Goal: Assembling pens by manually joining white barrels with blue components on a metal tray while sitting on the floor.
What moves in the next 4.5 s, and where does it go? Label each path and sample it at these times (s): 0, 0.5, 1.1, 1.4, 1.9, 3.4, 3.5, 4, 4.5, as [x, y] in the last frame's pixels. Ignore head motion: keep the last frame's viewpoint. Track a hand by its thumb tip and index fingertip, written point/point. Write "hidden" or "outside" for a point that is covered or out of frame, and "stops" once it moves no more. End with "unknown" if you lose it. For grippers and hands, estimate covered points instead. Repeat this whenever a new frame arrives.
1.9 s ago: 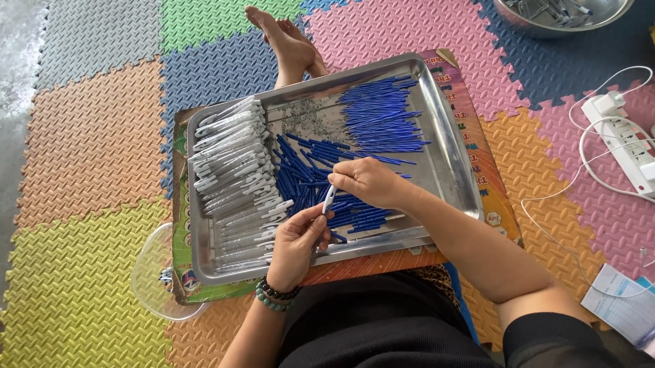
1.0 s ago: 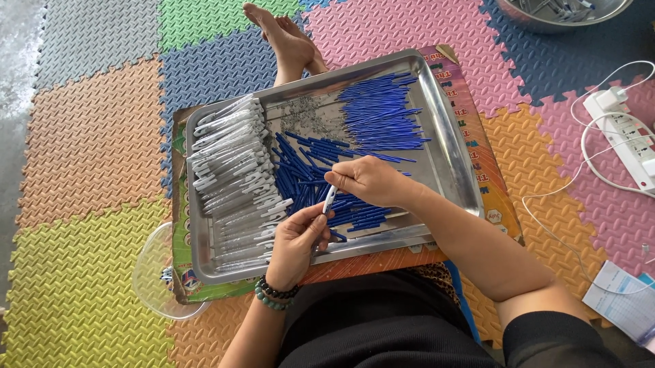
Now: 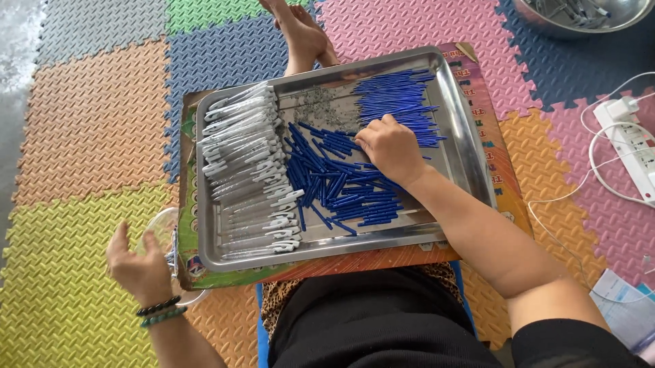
white and clear pen barrel: hidden hidden [309, 184] [339, 191] [340, 192] [347, 191] [348, 192] [340, 191] [330, 187]
thin blue ink refill: hidden hidden hidden hidden hidden [377, 145] [364, 166] hidden hidden
left hand: [147, 234]/[123, 224] [273, 211]/[271, 196] [307, 199]/[309, 183] [337, 206]/[342, 189] [337, 206]/[343, 190] [339, 209]/[342, 191] [339, 210]/[343, 192] [335, 207]/[338, 189] [330, 206]/[333, 187]
right hand: [360, 138]/[361, 136] [361, 149]/[367, 147] [364, 141]/[365, 135] [353, 162]/[353, 154] [357, 167]/[355, 162] [368, 152]/[366, 150] [365, 157]/[361, 156] [359, 162]/[343, 157] [370, 175]/[375, 172]

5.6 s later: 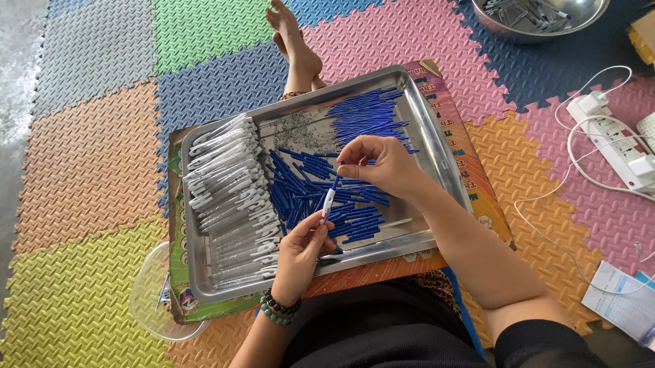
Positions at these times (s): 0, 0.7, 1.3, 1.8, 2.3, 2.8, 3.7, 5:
left hand: [322, 229]/[325, 211] [323, 231]/[326, 210] [321, 230]/[326, 215] [318, 227]/[322, 212] [321, 229]/[323, 213] [322, 229]/[323, 213] [319, 229]/[322, 214] [224, 218]/[226, 200]
right hand: [343, 173]/[340, 163] [341, 172]/[342, 161] [337, 175]/[337, 169] [336, 178]/[329, 179] [333, 180]/[335, 187] [331, 175]/[336, 189] [332, 162]/[339, 183] [337, 150]/[336, 148]

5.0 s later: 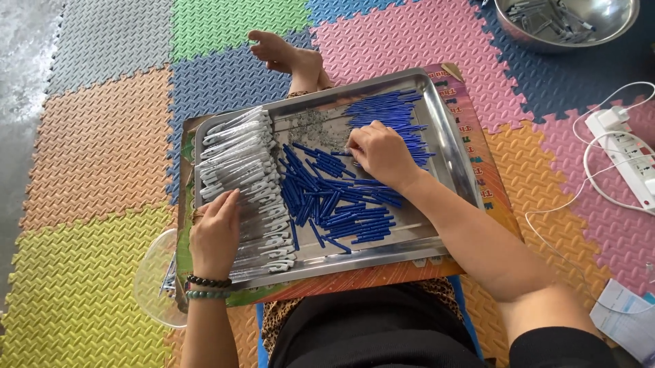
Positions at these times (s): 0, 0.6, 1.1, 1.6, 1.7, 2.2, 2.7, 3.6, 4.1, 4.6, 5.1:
white and clear pen barrel: hidden [256, 203] [319, 217] [316, 214] [316, 212] [323, 211] [325, 208] [325, 212] [325, 210] [328, 210] [332, 211]
thin blue ink refill: hidden hidden hidden hidden hidden hidden hidden [394, 175] [391, 180] [365, 145] [346, 163]
left hand: [235, 209]/[237, 192] [255, 208]/[255, 200] [321, 231]/[317, 220] [320, 232]/[319, 215] [315, 224]/[318, 211] [322, 226]/[325, 209] [324, 222]/[328, 206] [331, 227]/[329, 213] [325, 224]/[327, 207] [327, 224]/[328, 206] [330, 225]/[332, 206]
right hand: [351, 149]/[351, 146] [351, 149]/[342, 127] [350, 145]/[342, 125] [322, 171]/[318, 157] [322, 175]/[320, 167] [327, 186]/[328, 177] [350, 181]/[345, 174] [404, 192]/[405, 185] [406, 179]/[406, 174] [386, 114]/[385, 109] [362, 130]/[359, 126]

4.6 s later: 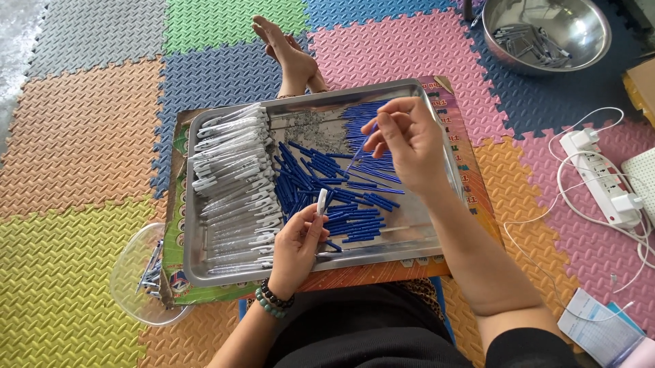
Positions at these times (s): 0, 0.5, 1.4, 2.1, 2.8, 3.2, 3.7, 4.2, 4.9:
white and clear pen barrel: [320, 209] [325, 210] [315, 206] [320, 206] [324, 209] [324, 207] [323, 208] [324, 208] [127, 224]
thin blue ink refill: [362, 146] [342, 162] hidden hidden hidden hidden hidden hidden hidden
left hand: [318, 223]/[320, 204] [322, 224]/[324, 205] [314, 221]/[316, 201] [314, 222]/[319, 203] [317, 226]/[324, 207] [318, 228]/[324, 210] [321, 229]/[322, 209] [320, 229]/[323, 212] [133, 243]/[120, 227]
right hand: [384, 117]/[383, 112] [360, 131]/[357, 127] [359, 179]/[365, 178] [346, 178]/[341, 174] [345, 174]/[341, 170] [343, 185]/[337, 177] [333, 190]/[333, 188] [334, 193]/[331, 189] [347, 148]/[349, 148]

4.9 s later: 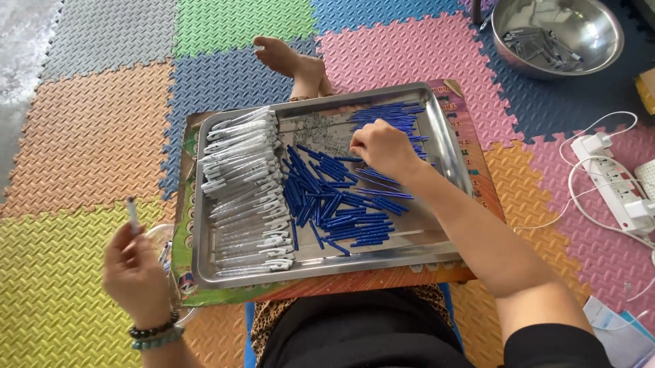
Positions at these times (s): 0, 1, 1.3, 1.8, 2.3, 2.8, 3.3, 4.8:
white and clear pen barrel: hidden hidden [247, 196] [331, 210] [331, 210] [319, 201] [332, 204] [334, 207]
left hand: [139, 239]/[127, 223] [237, 218]/[238, 209] [238, 210]/[242, 199] [325, 227]/[333, 215] [324, 224]/[334, 211] [316, 221]/[323, 204] [324, 222]/[330, 205] [325, 225]/[333, 206]
right hand: [355, 149]/[356, 148] [330, 180]/[336, 169] [329, 172]/[334, 168] [335, 180]/[334, 172] [351, 181]/[343, 176] [390, 191]/[396, 189] [397, 194]/[402, 192] [388, 184]/[388, 180]

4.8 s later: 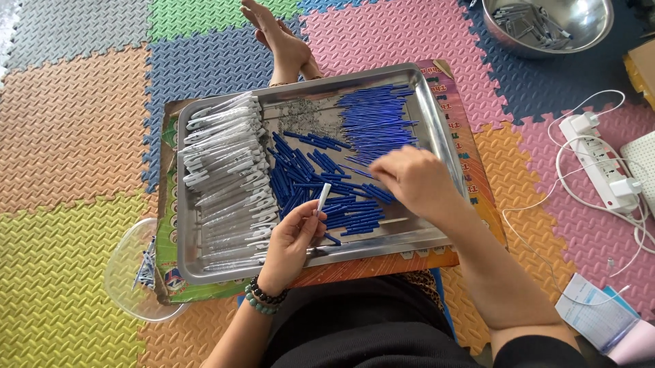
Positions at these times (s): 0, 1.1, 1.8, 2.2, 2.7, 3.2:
right hand: [376, 176]/[375, 172] [364, 176]/[355, 174] [348, 175]/[342, 175] [344, 181]/[341, 183] stops

